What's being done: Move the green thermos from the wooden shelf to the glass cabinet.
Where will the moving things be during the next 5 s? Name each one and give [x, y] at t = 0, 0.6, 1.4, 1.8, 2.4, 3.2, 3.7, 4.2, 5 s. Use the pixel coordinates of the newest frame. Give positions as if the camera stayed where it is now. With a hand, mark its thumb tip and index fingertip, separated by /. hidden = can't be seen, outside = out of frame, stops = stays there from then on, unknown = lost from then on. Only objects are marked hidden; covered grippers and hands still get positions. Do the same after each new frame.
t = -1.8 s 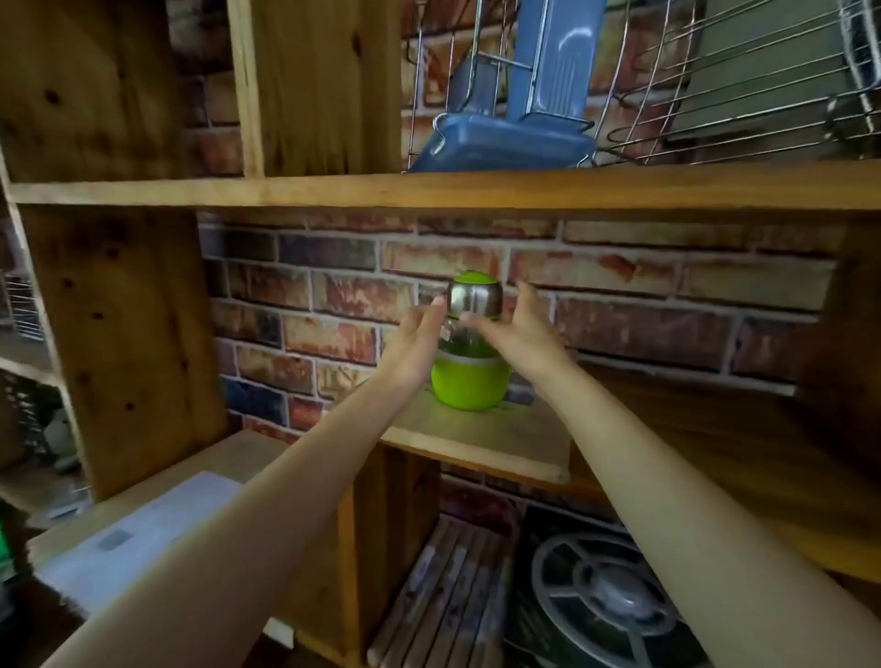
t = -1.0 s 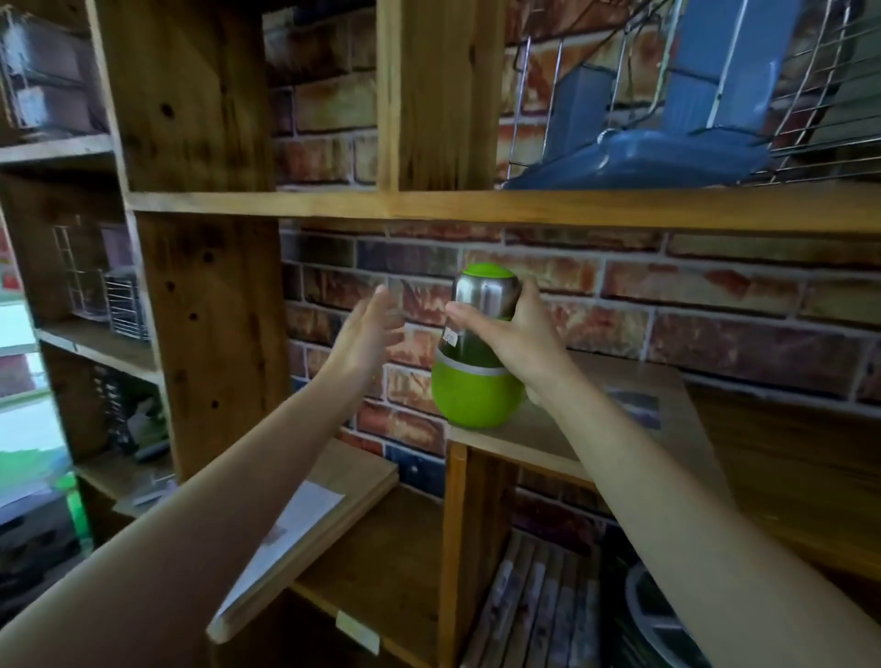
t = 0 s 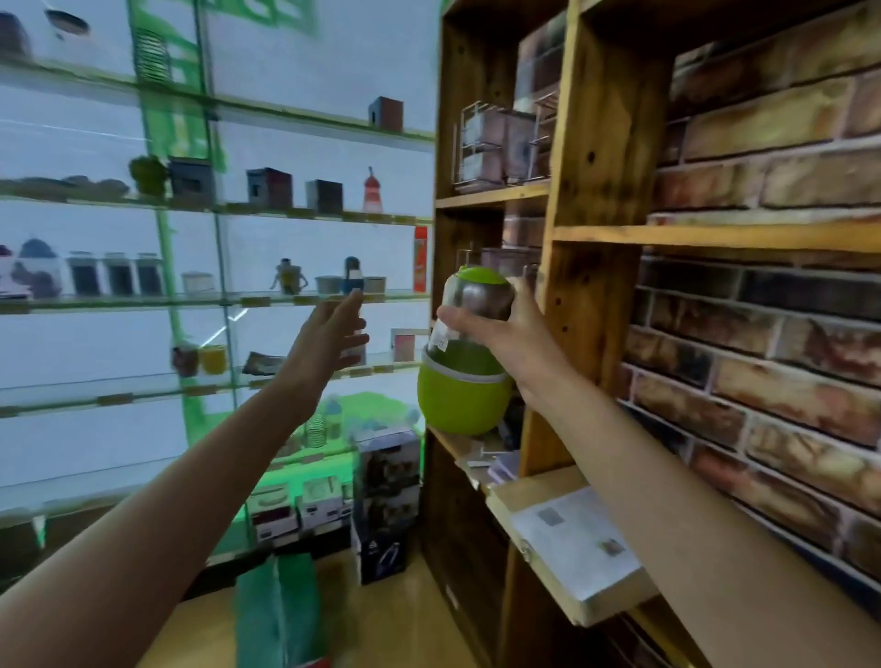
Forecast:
green thermos with steel lid: [467, 355] [230, 323] outside outside outside [26, 296] [88, 303] [168, 343] [216, 439]
left hand: [359, 294]/[364, 304] [259, 333]/[232, 293] outside [13, 291]/outside outside [29, 294]/[30, 285] [87, 303]/[93, 296] [158, 346]/[172, 337] [216, 446]/[212, 433]
right hand: [437, 309]/[473, 285] [206, 269]/[242, 251] [97, 311]/[122, 293] [149, 294]/[163, 281] [69, 295]/[89, 286] [86, 297]/[95, 287] [125, 305]/[138, 298] [181, 327]/[191, 328] [211, 448]/[222, 433]

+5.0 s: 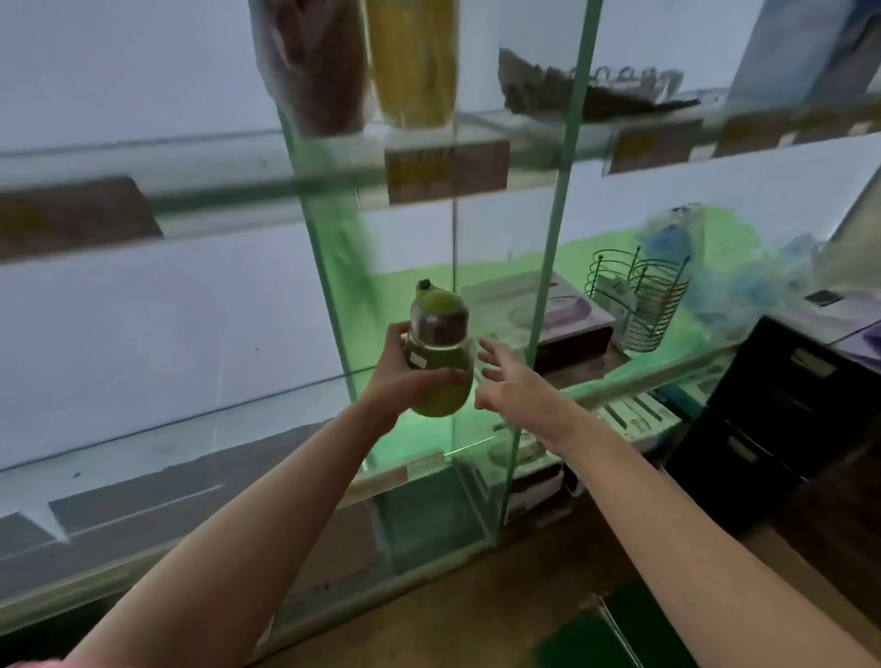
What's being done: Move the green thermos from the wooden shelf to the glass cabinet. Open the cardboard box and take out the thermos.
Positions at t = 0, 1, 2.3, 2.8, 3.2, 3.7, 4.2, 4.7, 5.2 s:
green thermos with steel lid: [439, 351] [428, 331] hidden hidden hidden hidden hidden hidden hidden
green and yellow cardboard box: [613, 636] [613, 636] [613, 636] outside outside outside outside outside outside
left hand: [466, 381]/[426, 334] [461, 393]/[441, 373] outside outside outside outside outside outside outside/[743, 665]
right hand: [471, 395]/[472, 338] [475, 406]/[482, 355] outside outside outside outside outside outside outside

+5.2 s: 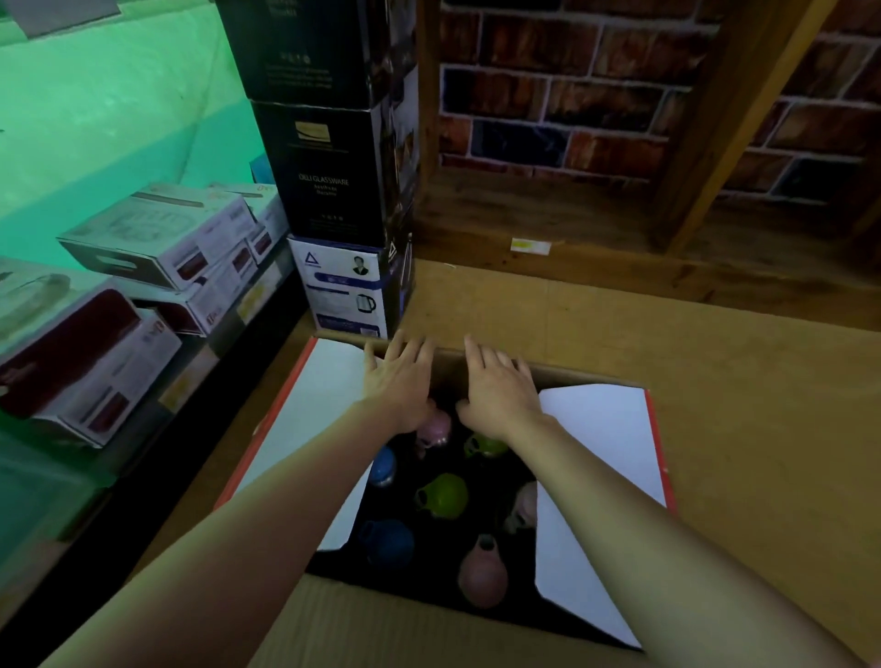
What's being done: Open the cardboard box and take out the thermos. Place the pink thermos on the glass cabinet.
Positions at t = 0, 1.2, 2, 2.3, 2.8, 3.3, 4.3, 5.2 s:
green and yellow cardboard box: [447, 503] [411, 501] [421, 526] [453, 543] [468, 545] [431, 508] stops
pink thermos with steel lid: [524, 507] [524, 507] [524, 507] [525, 509] [525, 512] [525, 515] [72, 245] hidden
left hand: [432, 397]/[431, 331] [239, 451]/[241, 433] [517, 482]/[512, 429] [616, 500]/[591, 454] [604, 505]/[583, 448] [503, 484]/[494, 423] [195, 259]/[104, 162] unknown
right hand: [454, 400]/[468, 330] [251, 459]/[238, 408] [532, 436]/[550, 380] [598, 465]/[622, 396] [629, 465]/[630, 402] [522, 548]/[514, 472] outside/[9, 72] unknown

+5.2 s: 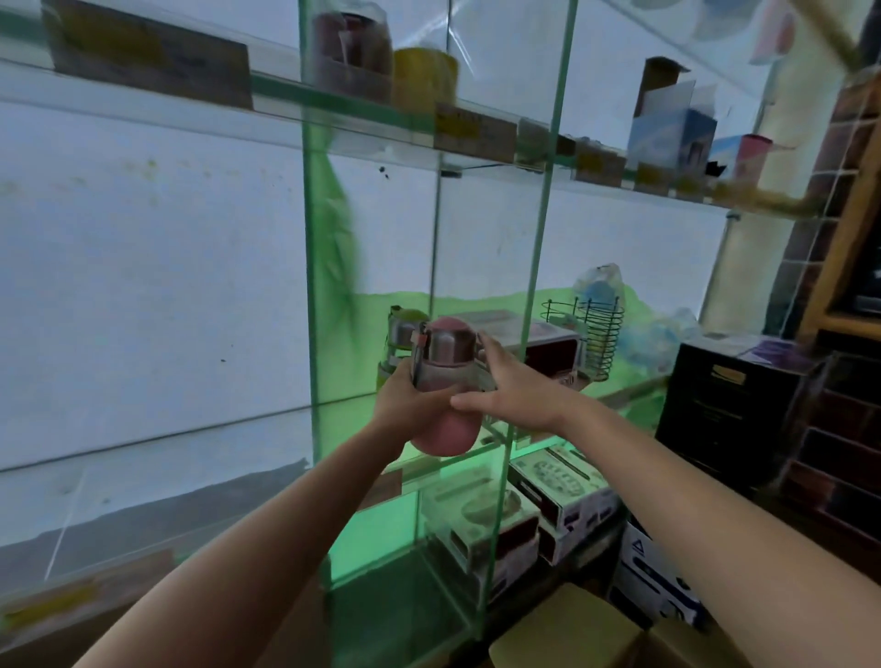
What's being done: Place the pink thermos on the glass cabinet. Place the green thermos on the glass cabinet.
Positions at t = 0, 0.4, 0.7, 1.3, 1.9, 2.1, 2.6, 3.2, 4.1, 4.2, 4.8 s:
pink thermos with steel lid: [446, 388] [382, 382] [335, 379] [324, 376] stops
left hand: [475, 392]/[443, 369] [418, 379]/[386, 360] [367, 373]/[336, 360] [345, 355]/[276, 336] [522, 426]/[512, 420] [599, 499]/[588, 497] outside outside outside outside outside/[698, 626]
right hand: [441, 401]/[470, 327] [416, 402]/[445, 327] [355, 390]/[389, 327] [352, 393]/[378, 328] [504, 440]/[514, 390] [588, 510]/[598, 456] outside outside outside outside [663, 635]/[711, 600]

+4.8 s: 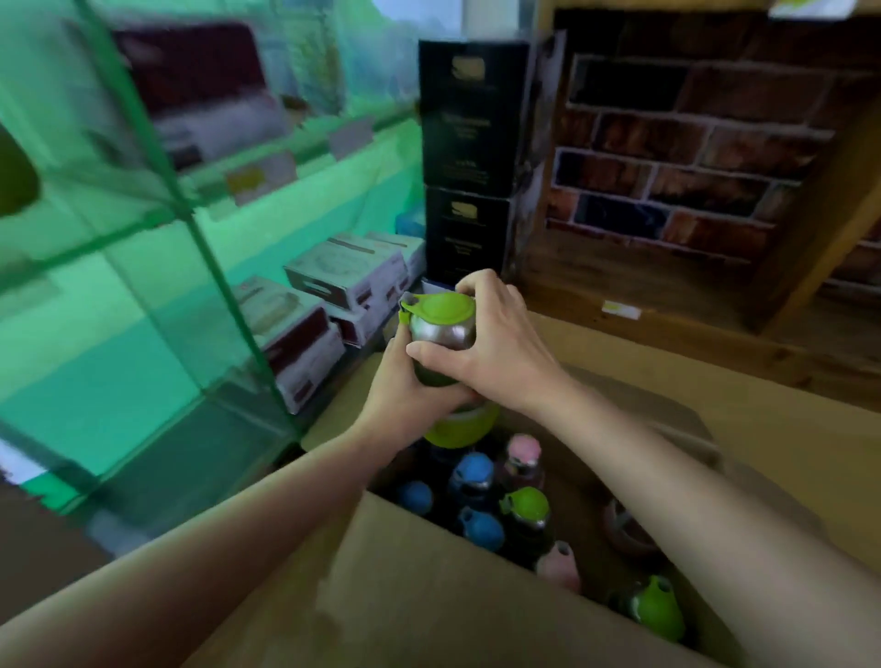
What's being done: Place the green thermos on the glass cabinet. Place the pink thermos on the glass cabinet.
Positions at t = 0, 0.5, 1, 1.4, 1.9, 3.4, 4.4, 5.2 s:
green thermos with steel lid: [449, 369] [157, 192] outside outside outside stops
green thermos with steel lid: [526, 516] hidden hidden hidden hidden [519, 510] [457, 369] outside
left hand: [477, 395]/[451, 328] [192, 200]/[142, 103] outside outside outside [503, 498]/[501, 474] [485, 379]/[466, 336] unknown
right hand: [408, 348]/[453, 297] outside outside outside outside [509, 519]/[508, 484] [417, 352]/[447, 299] unknown

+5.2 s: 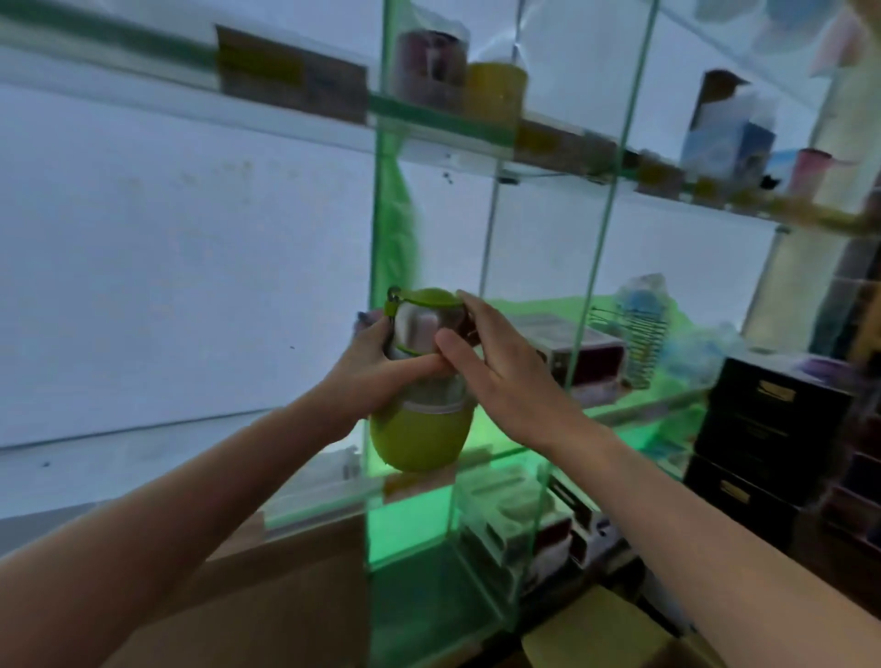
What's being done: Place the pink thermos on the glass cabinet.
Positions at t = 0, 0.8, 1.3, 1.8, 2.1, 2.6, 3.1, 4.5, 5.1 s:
green thermos with steel lid: [423, 381] [303, 373] [297, 364] stops
pink thermos with steel lid: outside outside outside outside outside outside outside [670, 567] [344, 396]
left hand: [458, 365]/[448, 333] [337, 364]/[285, 330] [376, 371]/[329, 333] [533, 470]/[513, 427] [644, 618]/[624, 575] outside outside [686, 594]/[662, 519] [380, 403]/[367, 354]
right hand: [434, 332]/[447, 292] [334, 344]/[349, 318] [379, 362]/[384, 333] [548, 454]/[546, 421] [647, 612]/[645, 574] outside outside [619, 535]/[630, 458] [349, 384]/[365, 292]

